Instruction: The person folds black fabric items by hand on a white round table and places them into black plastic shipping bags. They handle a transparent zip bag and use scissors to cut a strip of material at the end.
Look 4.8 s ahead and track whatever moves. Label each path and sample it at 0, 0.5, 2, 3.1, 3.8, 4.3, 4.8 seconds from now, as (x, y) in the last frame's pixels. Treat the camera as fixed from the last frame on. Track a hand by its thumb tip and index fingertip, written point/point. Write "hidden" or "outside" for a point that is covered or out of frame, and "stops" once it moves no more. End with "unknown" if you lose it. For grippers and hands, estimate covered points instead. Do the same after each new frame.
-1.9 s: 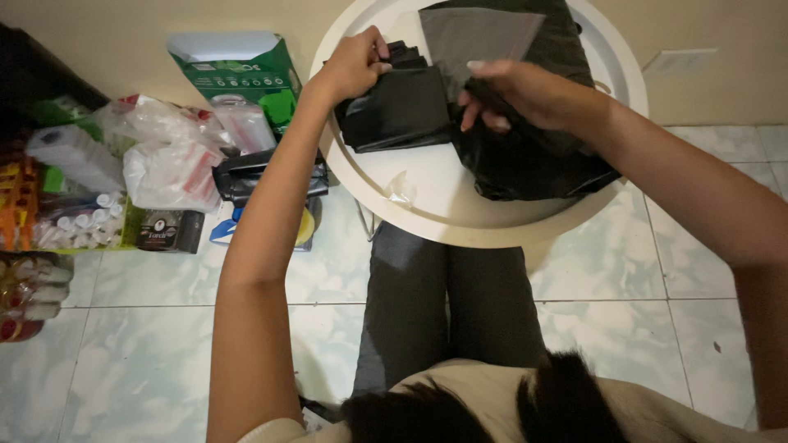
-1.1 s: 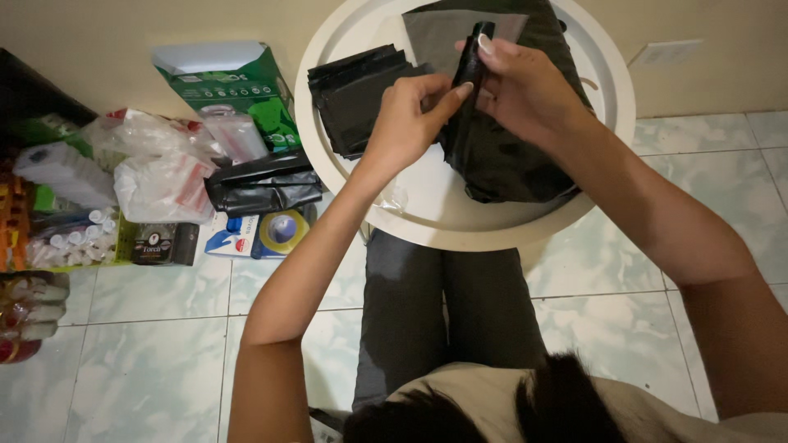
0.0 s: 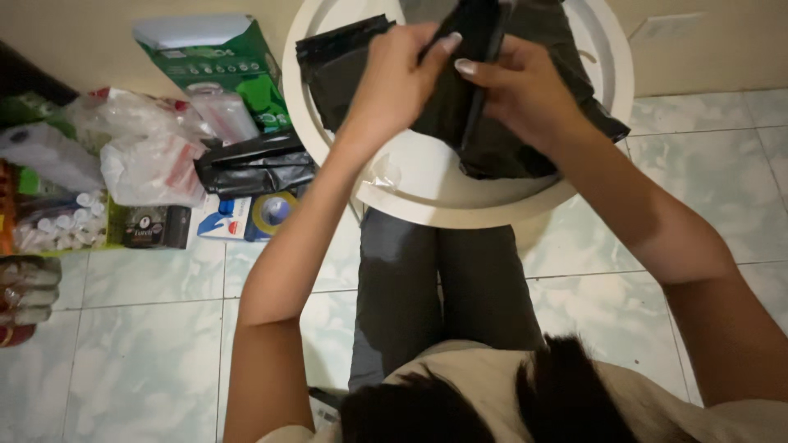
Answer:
small black plastic bag: (458, 74) (438, 85) hidden (378, 84) stops
small clear plastic scrap: (382, 172) (382, 172) (380, 183) (489, 180) (560, 252) (592, 243) (536, 270)
left hand: (455, 37)/(430, 68) (392, 39)/(379, 53) unknown
right hand: (462, 69)/(463, 51) (480, 70)/(491, 48) (384, 191)/(370, 187) (474, 202)/(478, 200) (569, 249)/(566, 244) (600, 237)/(608, 234) (544, 265)/(530, 264)

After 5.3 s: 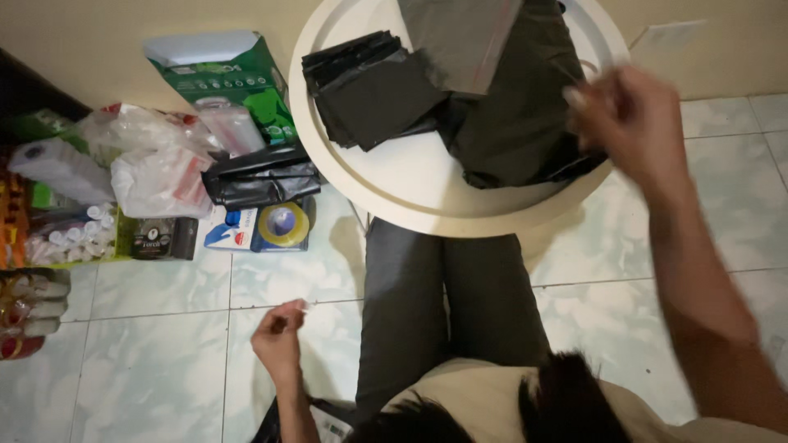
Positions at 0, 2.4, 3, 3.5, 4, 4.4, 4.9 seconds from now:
small black plastic bag: (382, 98) (402, 88) (414, 166) (431, 168) (432, 162) (488, 154) (482, 153)
large black plastic bag: (517, 98) (517, 98) (517, 98) (528, 71) (537, 66) (549, 60) (549, 60)
transparent zip bag: (461, 39) (456, 21) (469, 20) (469, 20) hidden hidden hidden
left hand: (297, 309)/(298, 310) (387, 99)/(392, 105) (384, 165)/(370, 159) (406, 147)/(394, 152) (409, 140)/(386, 151) (465, 145)/(451, 150) (428, 160)/(437, 161)
right hand: (574, 91)/(587, 105) (476, 33)/outside (437, 184)/(445, 156) (560, 143)/(546, 127) unknown

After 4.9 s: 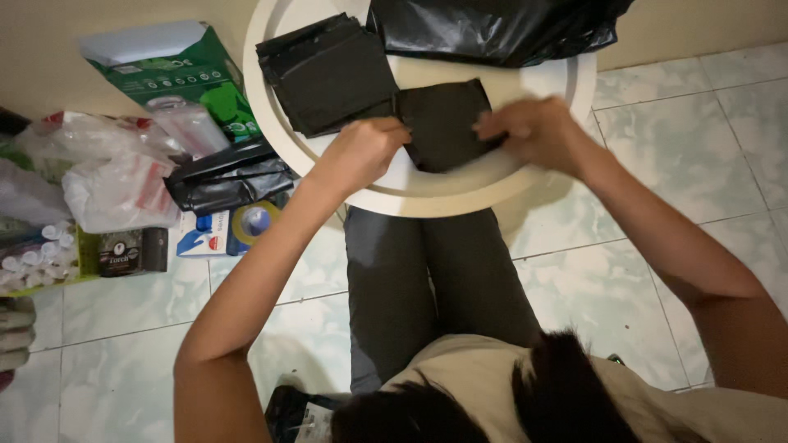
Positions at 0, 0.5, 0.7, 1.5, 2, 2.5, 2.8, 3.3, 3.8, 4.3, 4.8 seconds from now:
small black plastic bag: (446, 124) (456, 110) (449, 107) (455, 111) (445, 111) (479, 91) (477, 85) stops
small black plastic bag: (335, 81) (335, 81) (335, 81) (335, 81) (335, 81) (324, 66) (416, 39) (433, 88) (436, 107) (439, 105) (424, 129)
left hand: (393, 137)/(402, 137) (425, 110)/(400, 123) (414, 117)/(394, 122) (488, 157)/(446, 95) (474, 172)/(428, 94) (343, 104)/(352, 96) (370, 33)/(359, 66) (403, 64)/(393, 52) (419, 81)/(410, 91) (406, 103)/(411, 100) (389, 162)/(401, 160)
right hand: (492, 142)/(482, 125) (487, 105)/(499, 106) (476, 105)/(497, 101) (479, 106)/(495, 85) (461, 150)/(442, 100) (493, 112)/(481, 74) (448, 74)/outside (459, 57)/(457, 15) (449, 93)/(461, 57) (468, 107)/(479, 87) (475, 145)/(469, 133)

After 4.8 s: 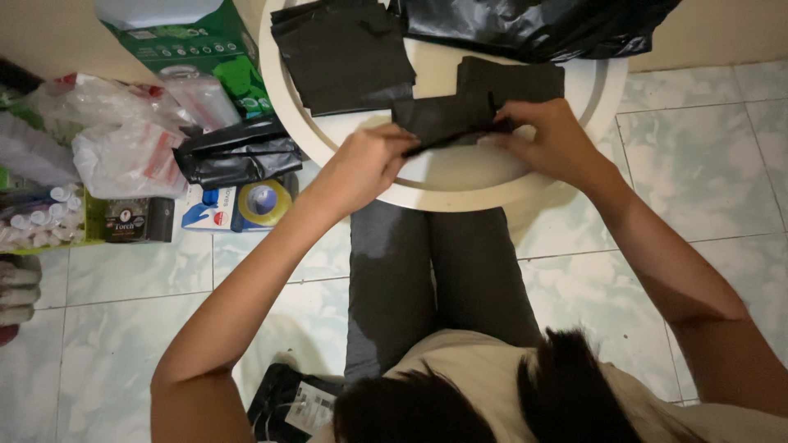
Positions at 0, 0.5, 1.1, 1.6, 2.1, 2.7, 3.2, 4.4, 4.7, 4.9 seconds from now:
small black plastic bag: (443, 121) (443, 118) (446, 120) (437, 123) (435, 121) (511, 73) stops
small black plastic bag: (347, 59) (347, 59) (347, 59) (347, 59) (347, 59) (347, 59) (341, 43) (439, 137) (446, 134) (445, 133)
left hand: (403, 152)/(416, 151) (411, 123)/(392, 122) (408, 137)/(390, 65) (470, 179)/(429, 111) (464, 188)/(447, 130) (378, 119)/(374, 80) (341, 93)/(345, 79) (402, 119)/(388, 121) (423, 136)/(393, 104) (488, 180)/(438, 113)
right hand: (494, 142)/(489, 128) (476, 109)/(511, 121) (472, 115)/(498, 117) (433, 149)/(432, 82) (434, 134)/(427, 88) (542, 12)/outside (486, 72)/(494, 41) (474, 122)/(482, 116) (470, 121)/(478, 111) (467, 122)/(477, 111)

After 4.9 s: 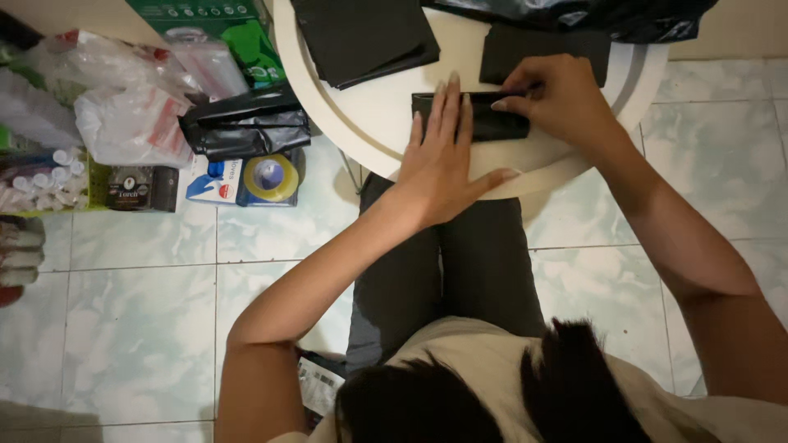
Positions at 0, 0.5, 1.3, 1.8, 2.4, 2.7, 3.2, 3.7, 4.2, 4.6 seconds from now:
small black plastic bag: (475, 117) (473, 116) (466, 109) (470, 102) (510, 109) (592, 32) (544, 57) (552, 52) stops
small black plastic bag: (364, 34) (364, 34) (364, 34) (364, 34) (364, 34) (364, 34) (367, 8) outside (484, 0) (445, 113)
left hand: (515, 170)/(465, 94) (503, 159)/(461, 95) (456, 152)/(451, 102) (437, 128)/(449, 105) (461, 126)/(477, 116) (425, 71)/(429, 59) (393, 65)/(381, 56) (374, 20)/(400, 6) (432, 31)/(442, 14) (404, 139)/(410, 144)
right hand: (494, 106)/(505, 94) (492, 131)/(481, 84) (496, 136)/(465, 115) (507, 104)/(498, 112) (531, 114)/(516, 97) (598, 39)/(588, 15) (557, 70)/(534, 50) (540, 51)/outside (528, 25)/(543, 13) (499, 140)/(488, 133)

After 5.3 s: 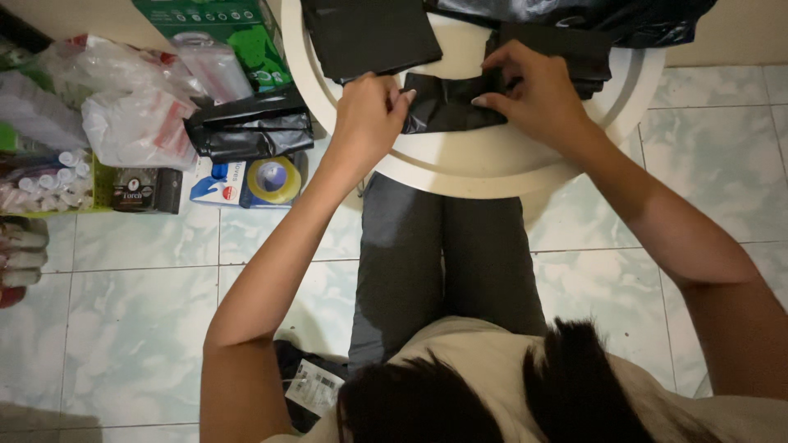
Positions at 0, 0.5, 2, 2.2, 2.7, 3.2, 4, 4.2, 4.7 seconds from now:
small black plastic bag: (451, 103) (446, 103) (440, 116) (441, 114) (434, 117) (419, 110) (541, 50) stops
small black plastic bag: (373, 32) (373, 32) (373, 32) (373, 32) (373, 32) (373, 32) (373, 7) (372, 3) outside
left hand: (411, 92)/(391, 120) (414, 102)/(396, 80) (491, 176)/(414, 109) (503, 183)/(454, 109) (486, 198)/(415, 120) (448, 156)/(404, 105) (419, 68)/(394, 52) (395, 49)/(393, 57) outside/(378, 7)
right hand: (476, 103)/(488, 70) (471, 102)/(486, 70) (457, 94)/(477, 78) (459, 87)/(480, 76) (475, 155)/(451, 105) (456, 121)/(422, 103) (537, 102)/(530, 39) (537, 102)/(531, 38) (539, 72)/(538, 7)

